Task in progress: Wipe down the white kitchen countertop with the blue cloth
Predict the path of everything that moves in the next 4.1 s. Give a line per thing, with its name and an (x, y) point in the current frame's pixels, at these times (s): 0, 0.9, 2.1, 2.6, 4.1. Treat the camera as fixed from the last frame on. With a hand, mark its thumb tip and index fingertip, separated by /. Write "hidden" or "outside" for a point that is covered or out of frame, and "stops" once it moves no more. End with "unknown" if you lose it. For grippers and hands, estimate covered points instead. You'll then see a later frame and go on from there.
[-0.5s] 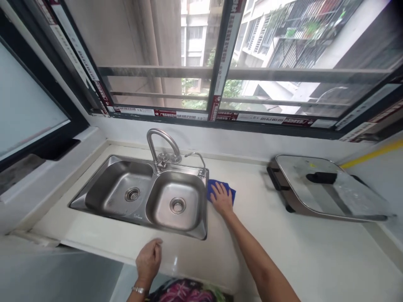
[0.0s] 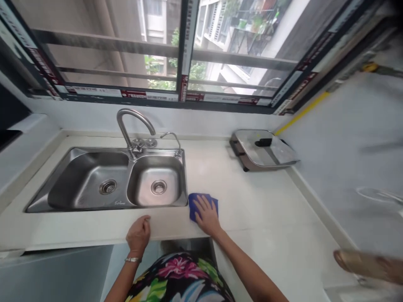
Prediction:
blue cloth: (203, 207) (265, 211) (208, 211) (261, 251) (255, 295)
left hand: (144, 222)/(148, 218) (126, 217)/(129, 215) (126, 221)/(129, 217) (127, 221)/(130, 215) (211, 222)/(215, 225)
right hand: (197, 213)/(194, 201) (255, 204)/(262, 199) (200, 216)/(198, 203) (252, 252)/(253, 236) (243, 281)/(256, 273)

